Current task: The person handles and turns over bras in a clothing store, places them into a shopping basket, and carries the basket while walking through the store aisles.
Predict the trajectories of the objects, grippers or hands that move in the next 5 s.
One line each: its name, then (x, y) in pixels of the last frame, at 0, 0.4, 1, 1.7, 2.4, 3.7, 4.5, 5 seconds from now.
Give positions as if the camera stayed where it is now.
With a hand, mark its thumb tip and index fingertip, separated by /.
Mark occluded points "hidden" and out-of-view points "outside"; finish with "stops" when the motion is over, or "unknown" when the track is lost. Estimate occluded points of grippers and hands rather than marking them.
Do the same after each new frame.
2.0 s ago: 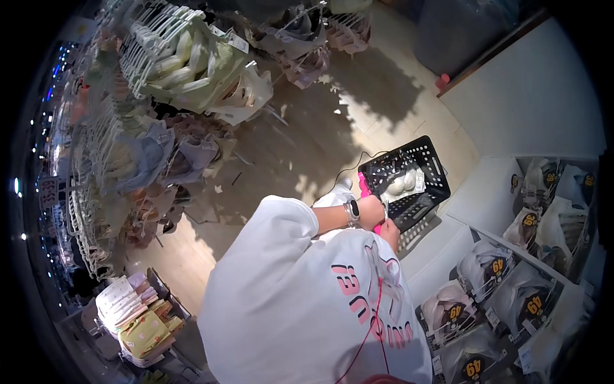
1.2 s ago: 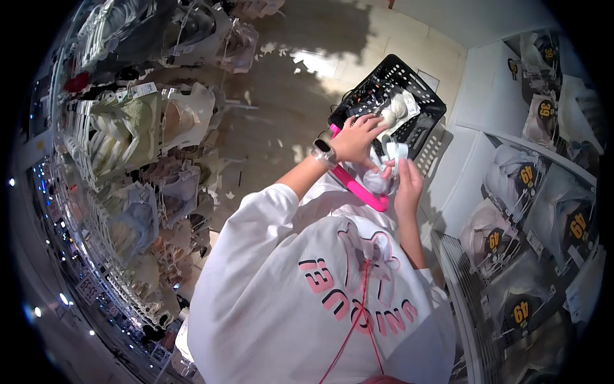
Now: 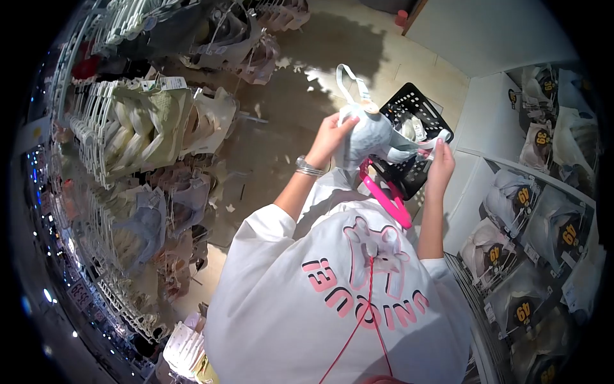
light blue lace bra: (374, 136) (393, 164) (407, 180) (404, 189) (411, 192) (414, 197) (409, 201) (401, 198)
left hand: (357, 119)/(360, 119) (388, 167)/(385, 165) (380, 178)/(380, 171) (421, 188)/(423, 181) (377, 200)/(378, 198) (404, 214)/(399, 205) (398, 219)/(394, 211) (391, 200)/(387, 193)
right hand: (441, 141)/(428, 142) (407, 175)/(399, 178) (449, 182)/(439, 185) (435, 185)/(418, 184) (457, 187)/(454, 171) (449, 197)/(448, 184) (445, 197)/(443, 185) (431, 199)/(431, 190)

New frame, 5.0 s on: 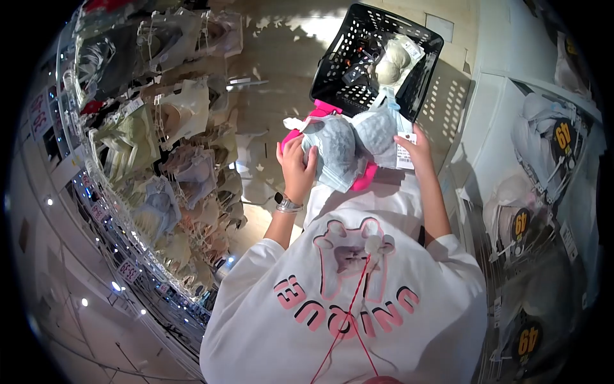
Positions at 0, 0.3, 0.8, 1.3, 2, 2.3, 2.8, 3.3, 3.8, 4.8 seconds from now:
black shopping basket with pink handle: (378, 67) (377, 53) (376, 45) (372, 45) (375, 67) (379, 72) (377, 74) (376, 75) (376, 74) (255, 214)
light blue lace bra: (353, 142) (354, 139) (349, 133) (346, 134) (322, 123) (351, 46) (373, 46) (369, 53) stops
pale cream bra: (395, 62) (395, 62) (395, 62) (395, 62) (395, 62) (395, 62) (395, 62) (392, 68) (394, 67) (341, 122)
left hand: (314, 149)/(309, 142) (311, 143)/(310, 144) (310, 145)/(310, 145) (311, 146)/(310, 145) (325, 126)/(315, 139) (372, 66)/(363, 72) (350, 50)/(353, 51) (381, 81)/(366, 72) (394, 84)/(391, 85) (257, 155)/(272, 158)
right hand: (396, 138)/(399, 126) (398, 132)/(399, 123) (390, 119)/(390, 116) (387, 120)/(387, 117) (408, 108)/(425, 106) (420, 89)/(429, 89) (421, 91)/(427, 93) (419, 95)/(426, 96) (420, 92)/(427, 93) (366, 148)/(372, 108)

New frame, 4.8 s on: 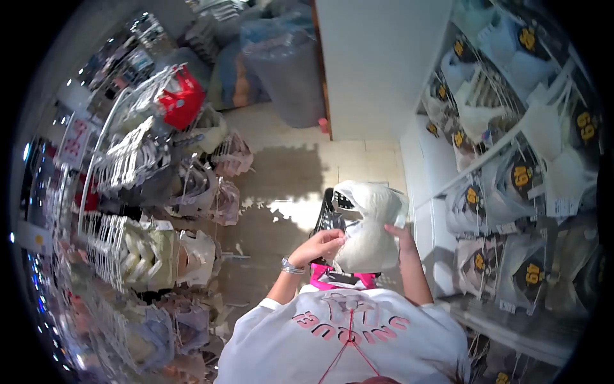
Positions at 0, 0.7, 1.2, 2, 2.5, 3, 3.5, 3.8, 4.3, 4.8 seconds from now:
pale cream bra: (369, 228) (317, 240) (270, 266) (251, 294) (262, 292) (264, 287) (256, 309) (261, 335) (266, 334) (263, 252)
left hand: (341, 241)/(344, 246) (291, 264)/(291, 249) (231, 310)/(229, 294) (199, 363)/(189, 346) (195, 377)/(180, 347) (190, 368)/(179, 334) (222, 359)/(206, 326) (280, 356)/(257, 322) outside/(244, 380) (194, 324)/(189, 307)
right hand: (386, 226)/(381, 217) (344, 242)/(335, 229) (286, 269)/(278, 246) (287, 235)/(277, 230) (296, 228)/(287, 228) (303, 222)/(295, 222) (296, 264)/(298, 265) (275, 273)/(270, 269) (289, 271)/(283, 268) (316, 180)/(315, 166)

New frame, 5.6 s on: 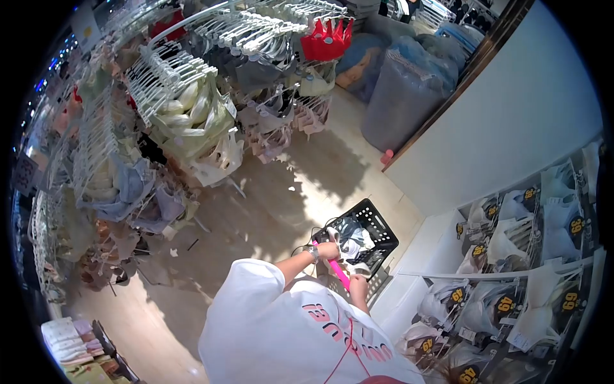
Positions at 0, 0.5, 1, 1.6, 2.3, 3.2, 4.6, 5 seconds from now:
black shopping basket with pink handle: (357, 242) (346, 252) (318, 276) (285, 296) (261, 305) (214, 355) (144, 373) (138, 377)
pale cream bra: (352, 263) (336, 282) (336, 295) (335, 287) (315, 282) (238, 319) (158, 371) (153, 376)
left hand: (335, 259)/(334, 260) (320, 278)/(317, 280) (332, 318)/(330, 318) (360, 292)/(360, 299) (351, 286)/(350, 288) (269, 310)/(272, 310) (171, 381)/(178, 382) (162, 383)/(168, 383)
right hand: (352, 275)/(352, 276) (346, 288)/(346, 289) (358, 292)/(357, 290) (351, 260)/(349, 258) (323, 256)/(327, 253) (221, 301)/(223, 298) (145, 366)/(146, 364) (140, 366)/(141, 364)

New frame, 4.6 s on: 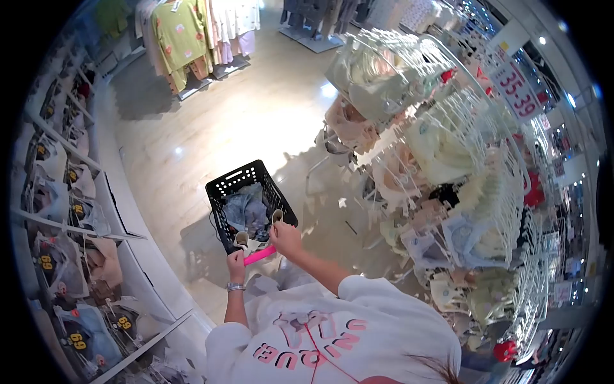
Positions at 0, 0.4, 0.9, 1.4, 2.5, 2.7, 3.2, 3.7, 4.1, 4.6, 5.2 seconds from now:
black shopping basket with pink handle: (249, 209) (237, 190) (226, 179) (209, 187) (235, 214) (243, 223) (261, 244) (286, 277) (301, 286) (286, 262) (272, 238)
pale cream bra: (259, 240) (246, 224) (237, 213) (236, 212) (271, 205) (283, 197) (299, 222) (319, 256) (330, 259) (315, 233) (305, 198)
left hand: (240, 250)/(241, 260) (235, 235)/(234, 244) (234, 227)/(238, 231) (234, 223)/(236, 226) (268, 211)/(274, 214) (286, 202)/(292, 210) (298, 225)/(303, 231) (312, 261)/(308, 261) (341, 253)/(336, 250) (330, 227)/(327, 224) (311, 192)/(310, 190)
right hand: (272, 228)/(276, 232) (265, 211)/(268, 214) (258, 199)/(262, 202) (253, 196)/(257, 199) (270, 176)/(273, 176) (279, 170)/(278, 171) (293, 193)/(293, 194) (308, 251)/(311, 245) (322, 253)/(324, 249) (302, 207)/(303, 206) (290, 167)/(293, 168)

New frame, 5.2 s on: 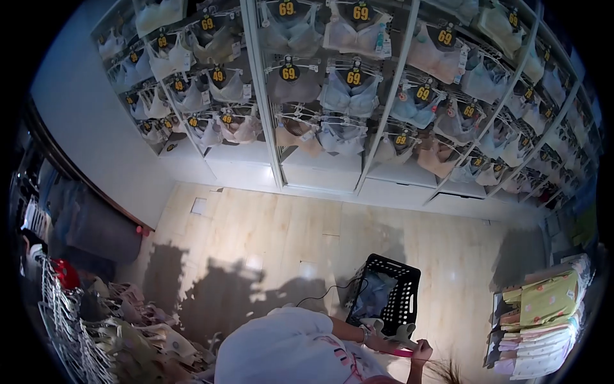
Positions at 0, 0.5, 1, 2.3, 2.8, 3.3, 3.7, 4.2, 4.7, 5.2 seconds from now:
black shopping basket with pink handle: (385, 294) (381, 290) (372, 266) (369, 239) (377, 233) (398, 228) (416, 233) (444, 235) (462, 233) (473, 228)
pale cream bra: (390, 338) (396, 328) (395, 295) (387, 267) (392, 263) (374, 254) (385, 233) (414, 233) (438, 238) (452, 230)
left hand: (392, 345)/(390, 346) (407, 338)/(404, 339) (401, 306)/(397, 306) (387, 269)/(383, 275) (388, 277)/(393, 274) (381, 237)/(372, 241) (400, 217)/(396, 217) (423, 218)/(418, 217) (444, 219)/(439, 219) (458, 215)/(454, 216)
right hand: (421, 341)/(418, 343) (427, 327)/(425, 330) (424, 281)/(424, 285) (414, 248)/(414, 251) (422, 256)/(421, 259) (403, 253)/(400, 257) (409, 232)/(403, 240) (432, 233)/(427, 239) (455, 236)/(449, 241) (467, 231)/(461, 237)

